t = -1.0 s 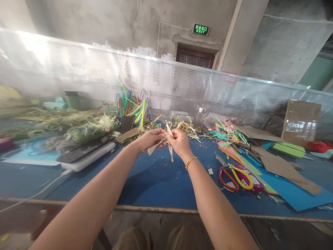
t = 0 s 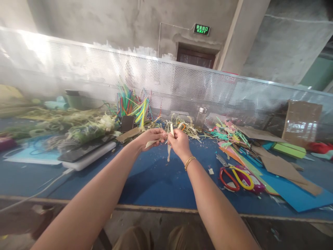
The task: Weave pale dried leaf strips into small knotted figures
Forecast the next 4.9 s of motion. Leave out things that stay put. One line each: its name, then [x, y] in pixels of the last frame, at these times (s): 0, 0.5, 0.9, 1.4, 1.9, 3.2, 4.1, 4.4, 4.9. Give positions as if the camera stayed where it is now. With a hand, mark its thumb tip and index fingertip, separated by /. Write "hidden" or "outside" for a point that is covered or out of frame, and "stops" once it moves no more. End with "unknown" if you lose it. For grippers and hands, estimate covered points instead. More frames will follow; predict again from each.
right hand: [169, 136]/[169, 138] [168, 135]/[168, 138] [171, 129]/[169, 135] [170, 131]/[168, 136] [167, 136]/[167, 143] [168, 136]/[169, 142] [168, 134]/[169, 140] stops

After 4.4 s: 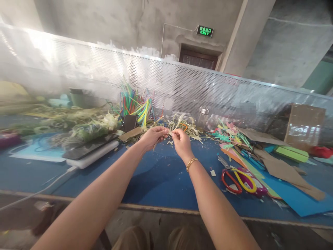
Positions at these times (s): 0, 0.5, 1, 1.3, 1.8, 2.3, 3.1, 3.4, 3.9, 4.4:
pale knotted leaf strips: [170, 133] [171, 133] [171, 134] [171, 132] [169, 135] [176, 144] [169, 134] stops
left hand: [169, 132]/[168, 132] [170, 133]/[169, 134] [172, 135]/[169, 135] [172, 135]/[170, 133] [171, 138]/[170, 137] [176, 156]/[175, 155] [171, 133]/[168, 135] [173, 136]/[168, 138] [172, 136]/[168, 138] [168, 129]/[174, 133]
right hand: [172, 134]/[171, 135] [171, 133]/[172, 134] [173, 133]/[173, 135] [174, 133]/[174, 132] [171, 135]/[171, 136] [178, 128]/[177, 129] [174, 134]/[171, 134] [174, 134]/[172, 135] [179, 133]/[177, 134] [179, 130]/[179, 127]

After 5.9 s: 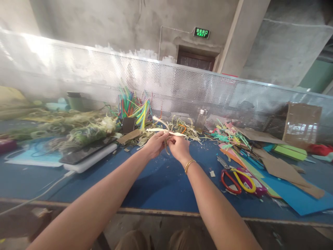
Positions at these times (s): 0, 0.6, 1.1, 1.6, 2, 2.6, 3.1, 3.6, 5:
left hand: [171, 133]/[173, 135] [171, 133]/[172, 135] [168, 132]/[167, 136] [171, 142]/[171, 139] [171, 133]/[170, 134] [168, 131]/[164, 136] [169, 134]/[169, 136] [171, 142]/[171, 147] [171, 133]/[173, 131]
right hand: [169, 141]/[168, 144] [168, 145]/[167, 148] [167, 141]/[168, 146] [177, 131]/[174, 135] [174, 133]/[173, 137] [175, 133]/[174, 139] [179, 130]/[184, 122] [169, 134]/[170, 138] [171, 140]/[172, 144]

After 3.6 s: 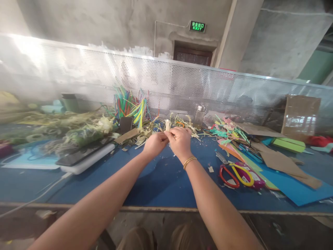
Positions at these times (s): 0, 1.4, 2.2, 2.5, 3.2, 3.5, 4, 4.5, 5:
left hand: [168, 140]/[169, 145] [167, 131]/[170, 129] [163, 129]/[163, 129] [163, 128]/[162, 130] [162, 131]/[163, 130] [165, 132]/[167, 129] [168, 134]/[165, 135] [161, 128]/[161, 131] [167, 133]/[169, 132]
right hand: [166, 131]/[167, 136] [168, 138]/[169, 142] [165, 140]/[165, 144] [164, 141]/[165, 146] [163, 142]/[164, 147] [171, 132]/[170, 131] [169, 132]/[169, 134] [176, 128]/[176, 132] [175, 129]/[175, 132]

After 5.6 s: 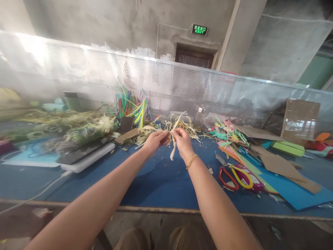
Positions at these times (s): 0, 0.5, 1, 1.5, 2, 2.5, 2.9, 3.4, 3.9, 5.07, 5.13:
left hand: [170, 132]/[170, 138] [170, 134]/[170, 136] [171, 134]/[170, 132] [171, 136]/[168, 134] [171, 136]/[168, 134] [169, 136]/[167, 131] [170, 136]/[165, 132] [169, 135]/[168, 132] [169, 133]/[167, 134] stops
right hand: [172, 131]/[173, 133] [171, 131]/[172, 133] [171, 133]/[173, 132] [170, 134]/[170, 137] [171, 134]/[170, 137] [171, 133]/[170, 135] [171, 134]/[170, 135] [172, 135]/[173, 132] [164, 135]/[165, 133] [163, 139]/[160, 142] [163, 140]/[160, 142]

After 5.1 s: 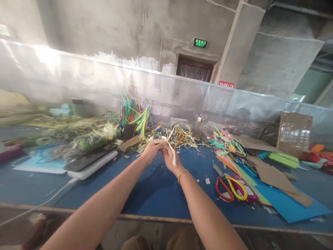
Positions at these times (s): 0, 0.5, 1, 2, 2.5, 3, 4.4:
pale knotted leaf strips: [168, 142] [165, 140] [166, 141] [168, 149] [169, 150] [169, 151] [168, 146]
left hand: [168, 143]/[168, 146] [166, 142]/[167, 142] [167, 143]/[166, 147] [170, 148]/[168, 151] [169, 151]/[168, 151] [170, 154]/[167, 153] [168, 146]/[165, 148]
right hand: [163, 150]/[160, 151] [181, 146]/[180, 139] [178, 144]/[172, 138] [170, 144]/[170, 146] [170, 144]/[170, 147] [170, 145]/[170, 148] [169, 147]/[168, 147]

